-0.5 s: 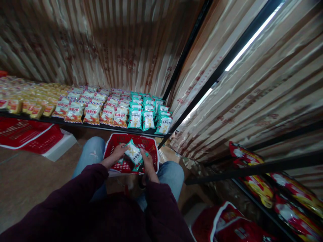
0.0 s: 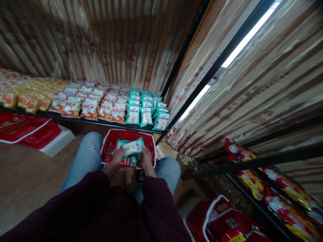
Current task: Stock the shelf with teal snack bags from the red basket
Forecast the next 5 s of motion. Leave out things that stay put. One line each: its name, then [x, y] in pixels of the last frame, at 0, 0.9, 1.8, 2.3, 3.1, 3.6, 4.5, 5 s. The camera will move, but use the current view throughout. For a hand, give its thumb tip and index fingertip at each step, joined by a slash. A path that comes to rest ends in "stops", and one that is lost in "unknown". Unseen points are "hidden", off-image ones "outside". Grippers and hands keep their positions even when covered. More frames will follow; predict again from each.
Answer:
teal snack bag: [131, 147] [133, 149] [129, 149] [126, 147] [128, 147] [133, 145] [136, 144] [140, 141]
left hand: [128, 148]/[126, 147] [128, 149]/[127, 150] [134, 150]/[129, 144] [129, 148]/[127, 144] [129, 149]/[127, 145] [130, 148]/[130, 145] [133, 149]/[129, 145] [136, 147]/[134, 142]
right hand: [142, 146]/[142, 146] [135, 150]/[137, 146] [134, 150]/[133, 146] stops

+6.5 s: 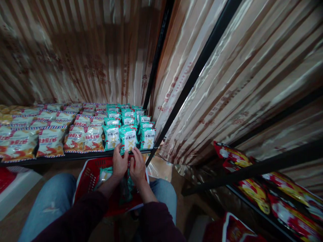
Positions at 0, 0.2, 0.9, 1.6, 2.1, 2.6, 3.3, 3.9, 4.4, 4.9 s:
left hand: [126, 149]/[122, 144] [127, 149]/[123, 143] [128, 147]/[125, 140] [132, 136]/[127, 131] [131, 133]/[123, 126] [130, 148]/[127, 138] [128, 149]/[126, 139] [130, 151]/[128, 139] [132, 149]/[130, 139] [133, 147]/[128, 136]
right hand: [134, 159]/[132, 149] [135, 159]/[133, 150] [132, 157]/[133, 147] [132, 157]/[134, 146] [131, 155]/[132, 144] [130, 154]/[132, 144] [133, 155]/[135, 145] [137, 154]/[138, 145] [138, 151]/[141, 142] [139, 148]/[144, 139]

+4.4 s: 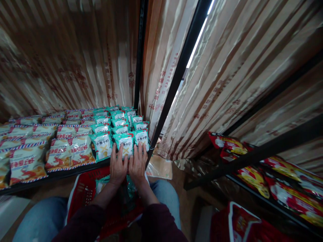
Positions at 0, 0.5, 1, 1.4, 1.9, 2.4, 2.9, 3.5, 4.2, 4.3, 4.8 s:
left hand: [126, 156]/[122, 145] [127, 153]/[119, 142] [129, 149]/[116, 139] [130, 145]/[116, 136] [130, 145]/[114, 137] [130, 146]/[115, 137] [131, 147]/[117, 137] [130, 153]/[122, 142] [130, 151]/[122, 141] [130, 152]/[122, 141] [130, 156]/[124, 146]
right hand: [133, 157]/[135, 146] [133, 153]/[138, 143] [132, 152]/[136, 142] [132, 151]/[136, 140] [133, 151]/[139, 139] [137, 145]/[144, 135] [138, 147]/[145, 137] [134, 152]/[135, 141] [135, 150]/[137, 140] [135, 150]/[137, 140] [134, 151]/[135, 141]

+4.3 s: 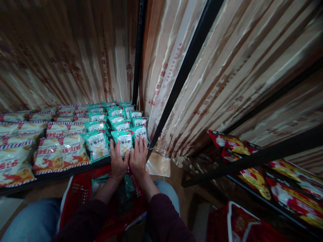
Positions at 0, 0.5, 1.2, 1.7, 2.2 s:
right hand: [133, 150]/[136, 139] [132, 150]/[133, 140] [129, 147]/[128, 138] [131, 146]/[133, 136] [133, 147]/[139, 135]

